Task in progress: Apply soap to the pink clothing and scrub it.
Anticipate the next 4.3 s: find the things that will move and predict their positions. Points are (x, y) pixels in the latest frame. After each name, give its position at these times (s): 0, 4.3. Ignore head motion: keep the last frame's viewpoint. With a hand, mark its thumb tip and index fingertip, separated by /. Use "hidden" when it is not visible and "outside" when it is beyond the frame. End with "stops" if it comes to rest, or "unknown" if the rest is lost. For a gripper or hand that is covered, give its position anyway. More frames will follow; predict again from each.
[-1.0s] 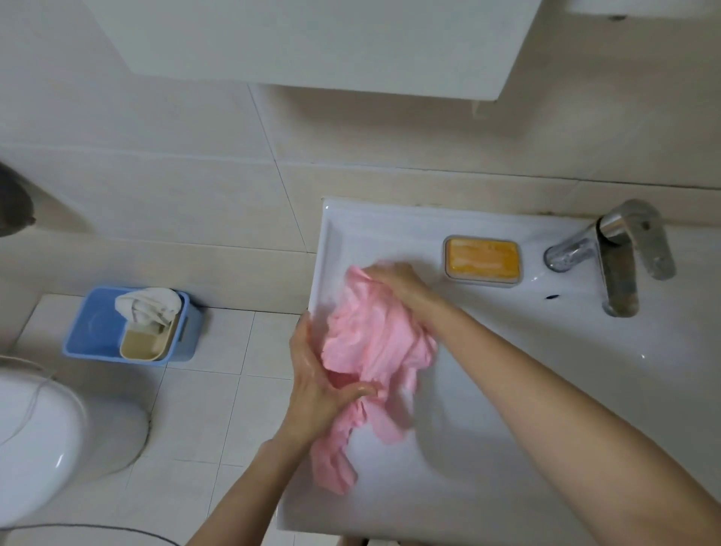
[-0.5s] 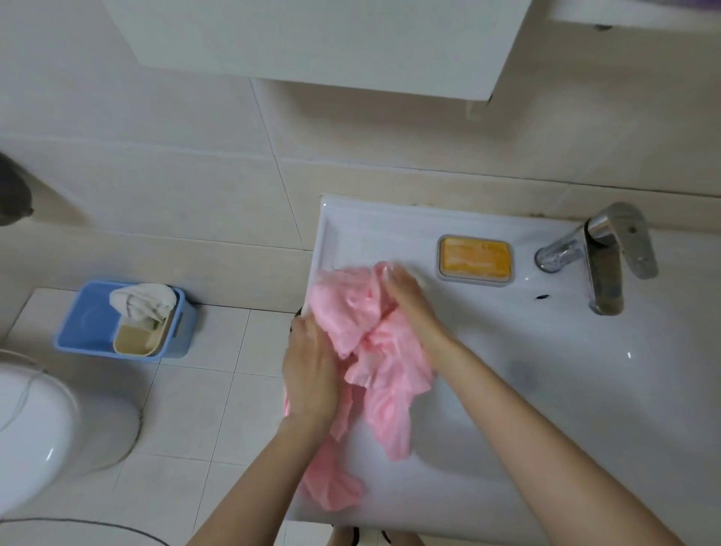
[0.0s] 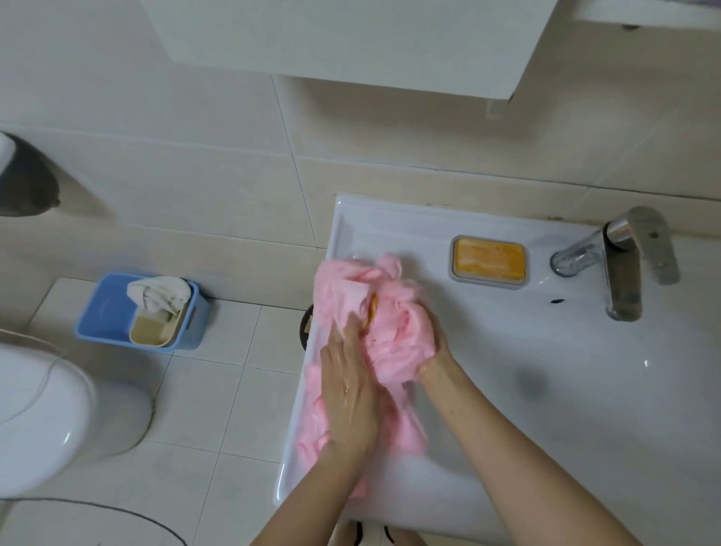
left hand: (368, 369)/(358, 312) (436, 370)/(359, 315)
right hand: (395, 306)/(386, 307) (385, 402)/(377, 382)

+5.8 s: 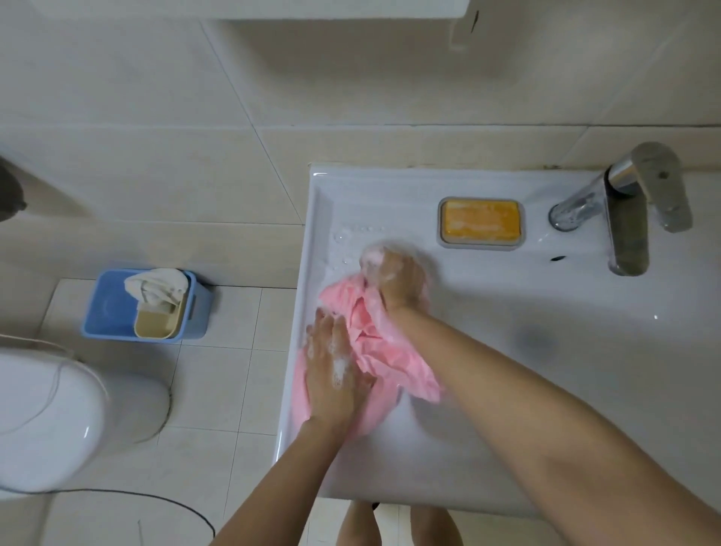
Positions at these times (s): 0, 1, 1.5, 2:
left hand: (368, 361)/(336, 320) (349, 375)/(325, 331) unknown
right hand: (378, 260)/(385, 264) (377, 336)/(369, 332) unknown

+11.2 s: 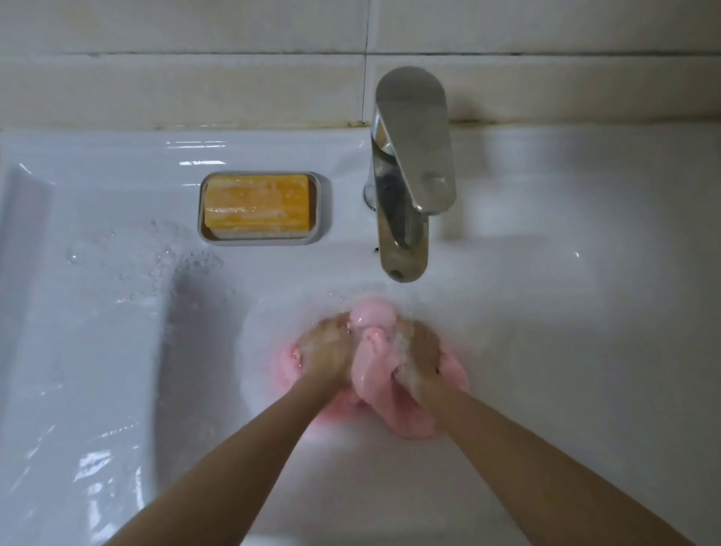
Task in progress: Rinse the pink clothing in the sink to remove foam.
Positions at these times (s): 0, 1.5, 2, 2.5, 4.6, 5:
pink clothing: (374, 371) (369, 385) (364, 362) (367, 362) hidden (376, 386)
left hand: (342, 326)/(342, 319) (366, 365)/(351, 343) (321, 279)/(355, 301) (374, 380)/(355, 342) unknown
right hand: (401, 318)/(389, 329) (373, 358)/(377, 338) (398, 302)/(414, 283) (373, 347)/(387, 326) unknown

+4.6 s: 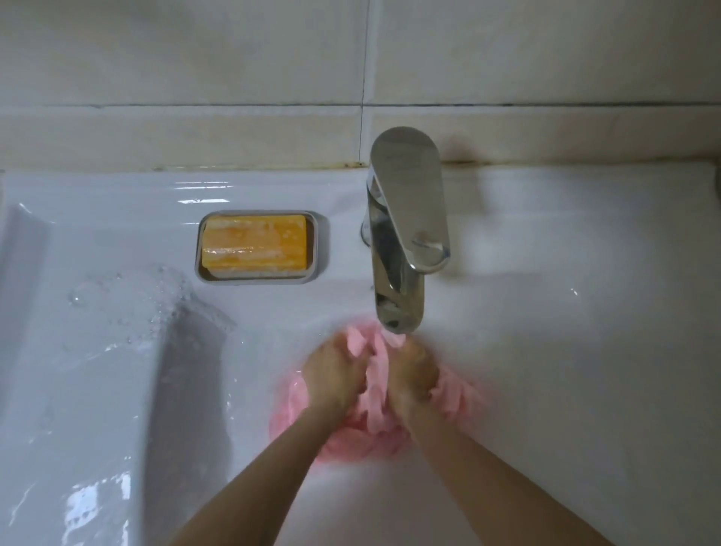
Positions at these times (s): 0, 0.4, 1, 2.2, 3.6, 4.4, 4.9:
pink clothing: hidden (374, 423) (369, 412) (369, 401) (370, 399) (355, 463) (355, 472)

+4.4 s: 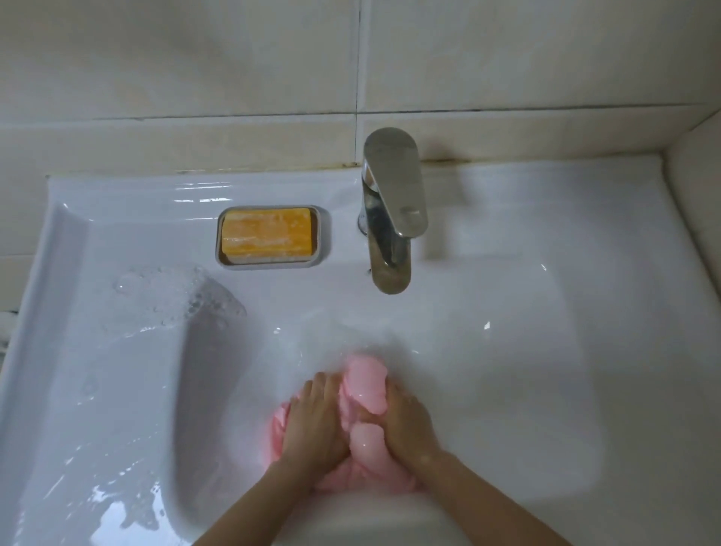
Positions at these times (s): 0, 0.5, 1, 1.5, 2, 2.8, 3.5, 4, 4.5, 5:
pink clothing: (358, 430) (358, 440) (358, 440) (363, 456) (355, 453) (364, 443) (363, 455) (383, 445) (390, 435) (403, 442)
left hand: (357, 422)/(342, 392) (343, 403)/(343, 392) (355, 414)/(349, 402) (377, 455)/(360, 427) (375, 449)/(364, 410) (361, 426)/(355, 426) (376, 449)/(352, 422) (385, 417)/(380, 427) (403, 413)/(397, 409) (406, 422)/(379, 404)
right hand: (353, 407)/(370, 381) (374, 395)/(374, 398) (358, 390)/(373, 387) (384, 412)/(377, 374) (352, 459)/(363, 423) (361, 412)/(370, 407) (365, 436)/(380, 427) (395, 401)/(396, 417) (410, 403)/(410, 413) (412, 396)/(418, 395)

